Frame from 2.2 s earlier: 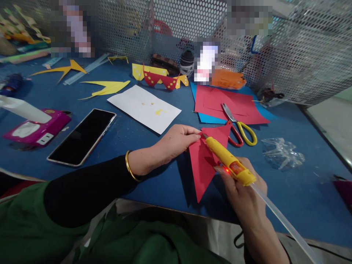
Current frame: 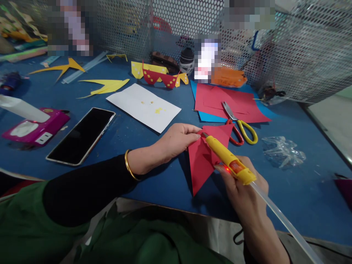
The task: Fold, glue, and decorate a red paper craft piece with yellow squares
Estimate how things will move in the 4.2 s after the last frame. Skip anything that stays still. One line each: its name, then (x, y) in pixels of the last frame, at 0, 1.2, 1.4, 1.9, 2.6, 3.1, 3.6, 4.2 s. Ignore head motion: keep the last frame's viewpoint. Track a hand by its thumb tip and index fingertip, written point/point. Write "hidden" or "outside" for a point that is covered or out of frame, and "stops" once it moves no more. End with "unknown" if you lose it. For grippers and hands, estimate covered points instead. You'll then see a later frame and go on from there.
red folded paper craft piece: (206, 150) (207, 150) (208, 149) (210, 146) (210, 142) (211, 145) (214, 135) (229, 128)
yellow hot glue gun: (231, 160) (233, 160) (234, 161) (253, 155) (314, 147) (297, 144) (300, 152) (300, 152)
left hand: (200, 138)/(212, 135) (198, 138)/(210, 135) (199, 138)/(208, 136) (199, 136)/(206, 136) (197, 133)/(202, 133) (198, 135)/(205, 135) (199, 128)/(208, 124) (204, 121)/(204, 137)
right hand: (217, 164)/(225, 164) (218, 165)/(225, 164) (219, 164)/(226, 164) (236, 158)/(230, 156) (299, 149)/(299, 154) (291, 144)/(305, 161) (243, 126)/(231, 136) (222, 121)/(228, 119)

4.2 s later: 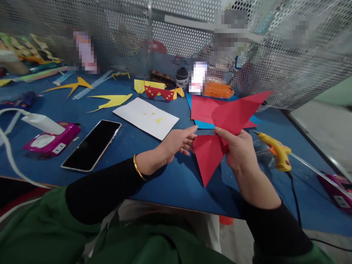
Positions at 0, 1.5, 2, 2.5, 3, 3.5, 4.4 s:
red folded paper craft piece: (220, 133) (214, 143) (213, 140) stops
left hand: (199, 129)/(201, 142) (202, 145)/(197, 150) (203, 144)/(197, 150) (202, 143)/(196, 149) (203, 136)/(201, 147) (202, 145)/(193, 148) (209, 141)/(200, 146)
right hand: (214, 128)/(219, 126) (203, 133)/(207, 133) (200, 138)/(206, 134) (201, 138)/(207, 135) (204, 136)/(210, 134) (200, 137)/(206, 136) (203, 136)/(208, 135)

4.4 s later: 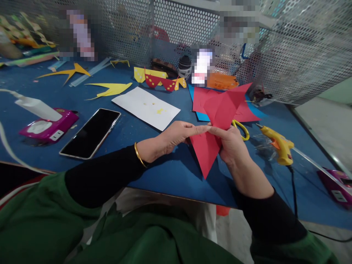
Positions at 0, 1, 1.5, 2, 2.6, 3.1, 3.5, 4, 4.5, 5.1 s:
red folded paper craft piece: (216, 130) (214, 127) (214, 129) (214, 126) (201, 134) (201, 134) (209, 130) (212, 127) (209, 133) (206, 158)
left hand: (210, 131)/(201, 137) (202, 127)/(196, 136) (203, 127)/(194, 135) (208, 127)/(198, 134) (198, 121)/(194, 124) (197, 120)/(195, 124) (200, 110)/(198, 125) (198, 128)/(195, 131) (194, 128)/(192, 128) (181, 139)/(185, 131)
right hand: (205, 126)/(209, 125) (204, 124)/(208, 123) (204, 125)/(211, 123) (204, 123)/(207, 122) (194, 132)/(193, 130) (193, 134)/(193, 130) (202, 125)/(203, 125) (208, 120)/(209, 122) (227, 115)/(224, 123) (253, 168)/(257, 160)

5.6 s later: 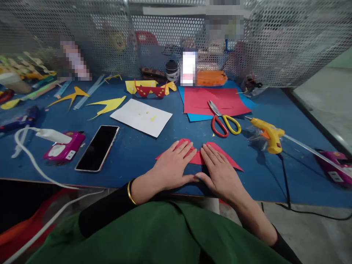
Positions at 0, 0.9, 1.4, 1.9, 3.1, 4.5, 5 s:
left hand: (201, 179)/(196, 150) (182, 163)/(184, 155) (190, 161)/(188, 164) (189, 164)/(187, 167) (188, 160)/(184, 163) (200, 179)/(199, 168) (203, 185)/(204, 166)
right hand: (194, 172)/(200, 149) (208, 166)/(199, 161) (201, 168)/(196, 164) (200, 167)/(197, 166) (200, 164)/(203, 167) (210, 163)/(212, 167) (213, 164)/(216, 168)

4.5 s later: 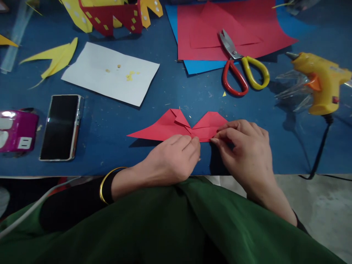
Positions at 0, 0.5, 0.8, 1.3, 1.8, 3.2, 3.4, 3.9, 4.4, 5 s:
left hand: (201, 158)/(200, 144) (205, 164)/(207, 141) (205, 165)/(208, 140) (207, 165)/(213, 141) (207, 165)/(212, 140) (206, 164)/(211, 140) (206, 164)/(211, 140) (205, 163)/(211, 140) (204, 162)/(210, 140) (203, 161)/(211, 140)
right hand: (215, 136)/(217, 141) (220, 137)/(222, 142) (218, 140)/(223, 142) (221, 136)/(223, 142) (226, 142)/(226, 141) (236, 137)/(239, 141) (235, 137)/(239, 142) (237, 136)/(243, 142) (242, 136)/(244, 141) (246, 137)/(242, 137)

